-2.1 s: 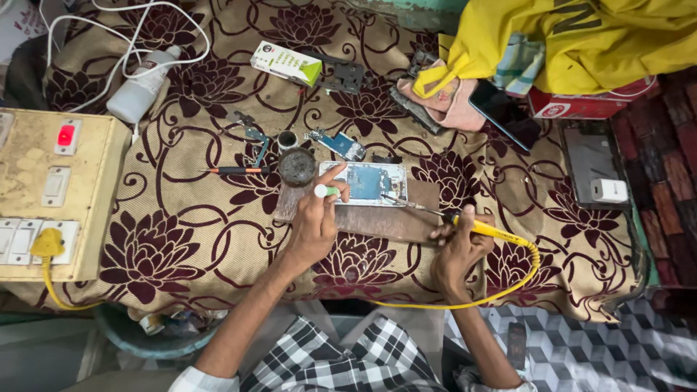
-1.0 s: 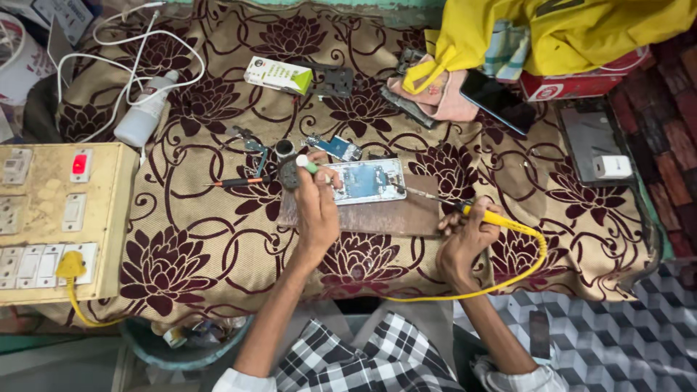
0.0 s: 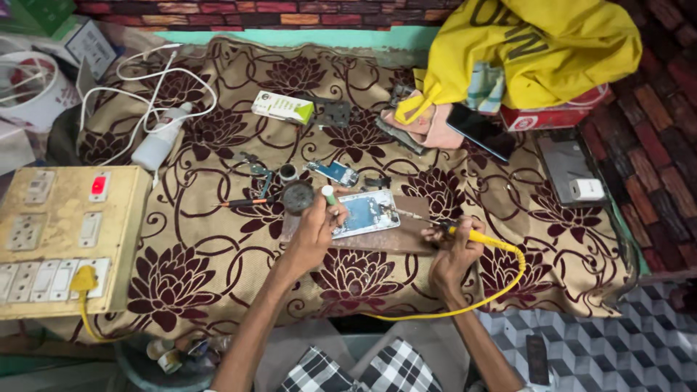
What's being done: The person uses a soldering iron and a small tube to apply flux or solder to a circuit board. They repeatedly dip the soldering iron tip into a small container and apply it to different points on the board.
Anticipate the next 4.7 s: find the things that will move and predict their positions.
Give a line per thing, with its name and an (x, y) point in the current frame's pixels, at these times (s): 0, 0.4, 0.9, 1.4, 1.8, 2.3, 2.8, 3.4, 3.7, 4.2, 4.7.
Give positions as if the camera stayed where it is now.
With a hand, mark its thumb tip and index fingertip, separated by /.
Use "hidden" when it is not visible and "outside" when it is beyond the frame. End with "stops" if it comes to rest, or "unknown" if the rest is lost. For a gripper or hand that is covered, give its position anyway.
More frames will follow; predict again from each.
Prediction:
yellow soldering iron: (457, 231) (452, 208) (412, 180) (426, 198) (457, 226) (472, 234) (454, 244) (466, 241) (483, 223) (463, 219) (461, 218)
green screwdriver with white cap: (331, 198) (315, 207) (310, 207) (314, 208) (317, 214) (312, 217) (308, 215) (308, 215) (318, 220) (306, 217) (319, 224)
left hand: (329, 211)/(344, 195) (319, 213)/(330, 194) (316, 210)/(327, 198) (323, 212)/(331, 204) (324, 216)/(331, 214) (325, 217)/(327, 214) (322, 217)/(317, 201) (322, 217)/(322, 211) (322, 228)/(326, 217) (316, 221)/(289, 208) (331, 221)/(326, 217)
right hand: (467, 223)/(458, 223) (466, 199)/(450, 212) (426, 172)/(409, 183) (443, 192)/(426, 210) (466, 217)/(453, 222) (486, 228)/(474, 230) (434, 249)/(452, 231) (462, 249)/(475, 247) (492, 229)/(498, 228) (464, 226)/(475, 218) (480, 215)/(466, 221)

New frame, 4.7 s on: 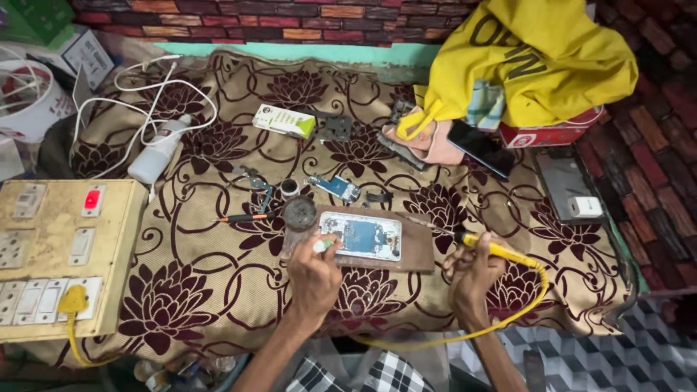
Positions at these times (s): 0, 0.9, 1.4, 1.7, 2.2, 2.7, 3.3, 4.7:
yellow soldering iron: (468, 238) (456, 265) (457, 256) (459, 262) stops
left hand: (336, 241)/(332, 238) (324, 241)/(309, 234) (329, 247)/(318, 244) (331, 251)/(319, 241) (327, 243)/(317, 227) (329, 242)/(320, 229) (327, 242)/(321, 231) (329, 243)/(320, 225)
right hand: (488, 236)/(474, 241) (464, 259)/(461, 264) (467, 251)/(458, 254) (473, 253)/(462, 257) (471, 253)/(462, 261) (469, 255)/(465, 271) (468, 256)/(465, 270) (466, 252)/(462, 266)

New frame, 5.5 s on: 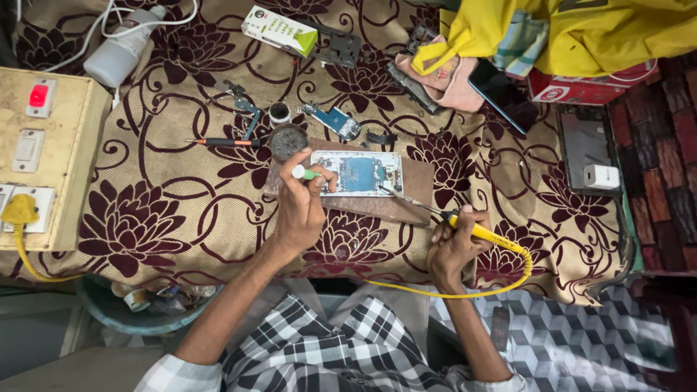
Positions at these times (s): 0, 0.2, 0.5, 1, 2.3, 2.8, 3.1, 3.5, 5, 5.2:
green screwdriver with white cap: (308, 174) (310, 173) (310, 174) (310, 174) (316, 178) (319, 176) (318, 165) (316, 156) (335, 175) (335, 174)
left hand: (318, 178)/(311, 154) (320, 177)/(312, 155) (320, 178)/(312, 153) (318, 177)/(312, 152) (320, 181)/(318, 158) (321, 180)/(319, 148) (320, 167)/(315, 132) (325, 163)/(315, 128) (337, 179)/(342, 155) (333, 179)/(339, 152)
right hand: (470, 211)/(465, 222) (468, 207)/(461, 222) (474, 210)/(463, 225) (475, 209)/(463, 225) (470, 209)/(461, 216) (463, 212)/(457, 225) (461, 216)/(456, 229) (470, 229)/(462, 217) (472, 205)/(467, 217) (477, 205)/(471, 216)

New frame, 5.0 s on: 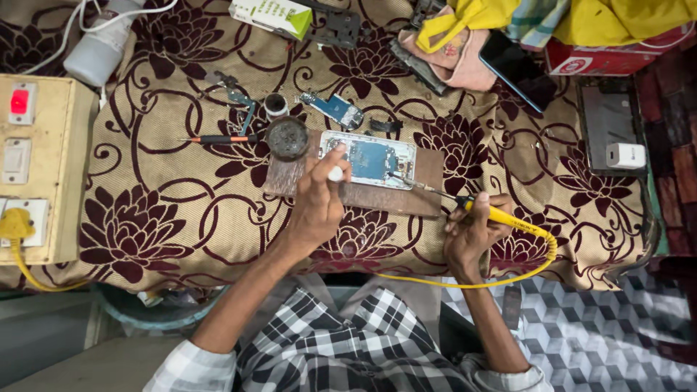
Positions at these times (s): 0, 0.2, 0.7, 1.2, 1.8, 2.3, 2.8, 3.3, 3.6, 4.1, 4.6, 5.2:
green screwdriver with white cap: (338, 172) (337, 170) (338, 173) (343, 175) (340, 175) (343, 175) (340, 174) (339, 175) (337, 174) (341, 175) (342, 175) (319, 166)
left hand: (340, 175)/(344, 151) (336, 175)/(340, 148) (342, 174)/(347, 153) (340, 176)/(348, 155) (340, 175)/(345, 160) (338, 178)/(348, 157) (338, 174)/(344, 157) (340, 175)/(344, 156) (338, 177)/(340, 156) (341, 175)/(348, 156) (343, 176)/(348, 158) (322, 173)/(322, 144)

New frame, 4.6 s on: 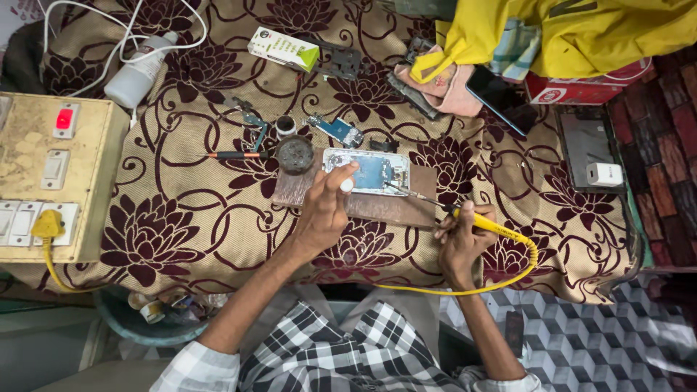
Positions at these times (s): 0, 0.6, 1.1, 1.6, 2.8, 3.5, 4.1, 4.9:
green screwdriver with white cap: (347, 184) (327, 174) (360, 160) (364, 164) (354, 151) (363, 138) stops
left hand: (348, 186)/(352, 168) (330, 181)/(330, 155) (367, 167)/(364, 135) (372, 170)/(370, 147) (359, 157)/(361, 137) (370, 141)/(366, 136) (373, 149)/(371, 136) (373, 149)/(371, 137)

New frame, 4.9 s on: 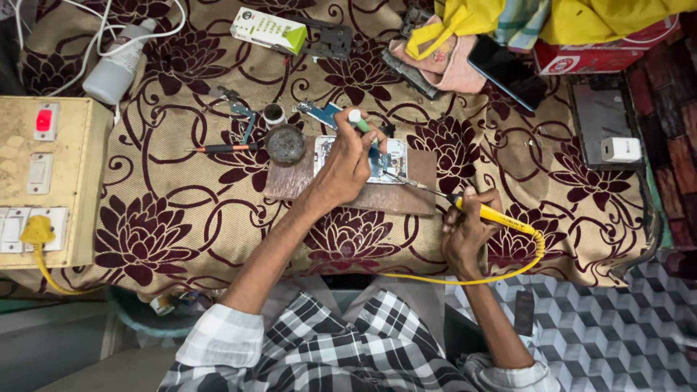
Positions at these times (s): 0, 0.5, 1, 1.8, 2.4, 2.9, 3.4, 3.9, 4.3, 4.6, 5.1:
yellow soldering iron: (463, 204) (461, 200) (461, 200) (462, 199) (467, 201) (476, 191) (473, 196) (444, 242) (483, 235) (487, 213) (497, 174)
green screwdriver with white cap: (363, 125) (362, 126) (361, 126) (363, 126) (364, 128) (282, 139) (306, 160) (298, 160) (304, 165) stops
left hand: (369, 134)/(366, 122) (367, 136)/(367, 123) (368, 133)/(365, 121) (366, 139)/(367, 122) (368, 141)/(368, 125) (295, 141)/(289, 133) (313, 164)/(314, 158) (305, 159)/(306, 158) (316, 164)/(315, 162) (318, 167)/(316, 165) (314, 171)/(315, 164)
right hand: (472, 192)/(472, 203) (470, 188)/(466, 198) (468, 190)/(469, 202) (472, 187)/(467, 200) (480, 194)/(473, 197) (474, 187)/(483, 183) (479, 199)/(482, 193) (429, 244)/(442, 234) (499, 234)/(493, 231) (511, 220)/(490, 211) (522, 180)/(495, 175)

